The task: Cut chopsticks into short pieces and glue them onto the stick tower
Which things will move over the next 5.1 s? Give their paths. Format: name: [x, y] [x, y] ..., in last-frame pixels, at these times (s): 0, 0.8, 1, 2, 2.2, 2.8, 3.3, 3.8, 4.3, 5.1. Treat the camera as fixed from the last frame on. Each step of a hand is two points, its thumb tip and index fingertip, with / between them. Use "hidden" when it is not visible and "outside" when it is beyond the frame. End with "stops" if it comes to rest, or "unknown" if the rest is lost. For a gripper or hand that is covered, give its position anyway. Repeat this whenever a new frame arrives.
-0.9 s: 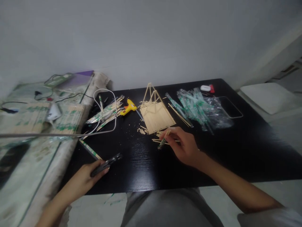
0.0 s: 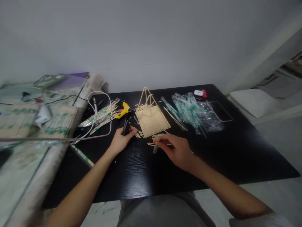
black cutting pliers: [128, 123] [127, 127] [128, 127] [119, 122] [125, 129] [140, 138] [141, 143] [140, 137] [140, 133] [132, 128]
bare wooden chopstick: hidden hidden [145, 139] [149, 137] [148, 140] [176, 115] [177, 134] [180, 138] [184, 141] [162, 148]
bare wooden chopstick: hidden hidden [142, 141] [143, 137] [149, 145] [144, 148] stops
clear and green chopstick wrapper: [156, 146] [152, 139] [151, 144] [173, 114] [178, 118] stops
left hand: [137, 130]/[136, 131] [137, 132]/[138, 134] [136, 133]/[137, 137] [129, 127]/[128, 131] [134, 131]/[132, 135] [139, 142]/[138, 143] [136, 149]/[134, 150] [137, 142]/[134, 143] [139, 138]/[137, 140] [138, 134]/[138, 138]
right hand: [157, 143]/[155, 142] [154, 145]/[152, 147] [151, 145]/[151, 149] [169, 116]/[168, 111] [156, 146]/[154, 146] [173, 123]/[171, 125] [168, 124]/[169, 119] [163, 141]/[164, 143] [167, 140]/[166, 143] [143, 140]/[144, 142]

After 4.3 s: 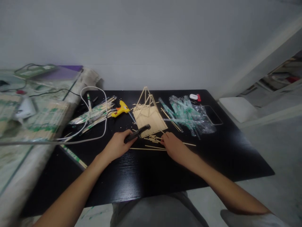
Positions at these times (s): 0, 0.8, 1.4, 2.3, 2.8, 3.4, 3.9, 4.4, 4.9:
black cutting pliers: [137, 133] [130, 128] [137, 130] [139, 132] [137, 131] [131, 126] [133, 128] [135, 130] [136, 130]
bare wooden chopstick: [179, 143] [160, 148] [162, 145] [161, 145] [160, 145] [157, 136] [168, 141] hidden hidden
left hand: [136, 138]/[134, 140] [137, 134]/[136, 138] [132, 137]/[133, 130] [132, 138]/[133, 133] [137, 136]/[134, 140] [134, 132]/[133, 135] [136, 133]/[134, 136] [136, 135]/[134, 137] [134, 136]/[134, 131]
right hand: [163, 141]/[163, 144] [142, 140]/[142, 142] [148, 131]/[148, 138] [148, 131]/[153, 143] [148, 131]/[152, 142] [150, 139]/[154, 145] [151, 145]/[150, 143] [153, 127]/[148, 126] [145, 127]/[146, 134]

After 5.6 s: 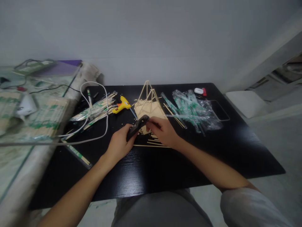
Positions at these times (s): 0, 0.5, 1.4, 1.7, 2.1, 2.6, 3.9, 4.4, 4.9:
left hand: [136, 133]/[136, 131] [136, 133]/[136, 132] [133, 134]/[131, 136] [132, 134]/[131, 136] [133, 133]/[132, 134] [133, 134]/[134, 133] [132, 135]/[133, 136] stops

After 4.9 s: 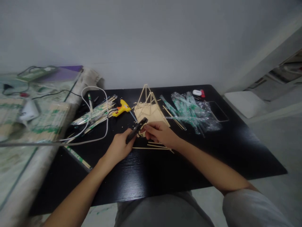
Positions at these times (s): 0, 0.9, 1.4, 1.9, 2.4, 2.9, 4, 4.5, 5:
black cutting pliers: [136, 129] [135, 130] [136, 129] [133, 127] [131, 134] [136, 141] [141, 144] [135, 130] [139, 135]
bare wooden chopstick: hidden hidden hidden hidden hidden hidden hidden [167, 144] [173, 147]
left hand: [135, 136]/[135, 139] [133, 136]/[134, 136] [133, 136]/[131, 139] [137, 137]/[133, 142] [138, 140]/[140, 145] [143, 147]/[143, 155] [141, 161]/[137, 168] [136, 139]/[132, 142] [134, 145]/[135, 145]
right hand: [143, 126]/[142, 132] [143, 127]/[143, 134] [143, 126]/[143, 132] [144, 125]/[143, 132] [146, 121]/[145, 119] [143, 132]/[150, 132] [146, 130]/[149, 132] [154, 118]/[149, 119] [171, 145]/[170, 146]

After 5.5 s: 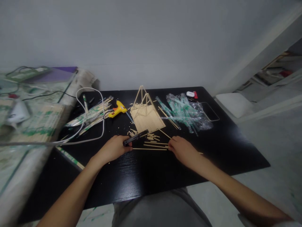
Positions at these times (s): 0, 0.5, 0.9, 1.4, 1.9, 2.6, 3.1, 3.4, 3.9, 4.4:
black cutting pliers: [135, 137] [134, 131] [110, 120] [106, 117] [137, 120] [134, 127] stops
bare wooden chopstick: [184, 149] [179, 157] [172, 166] [161, 121] [143, 136] [143, 136] [141, 132] stops
left hand: [131, 148]/[130, 147] [138, 141]/[136, 141] [125, 128]/[122, 130] [124, 127]/[120, 130] [138, 127]/[135, 128] [142, 132]/[139, 132] stops
right hand: [171, 146]/[171, 149] [167, 143]/[166, 146] [158, 143]/[157, 136] [154, 139]/[156, 141] [143, 145]/[141, 145] [142, 144]/[143, 148] [140, 141]/[140, 143] stops

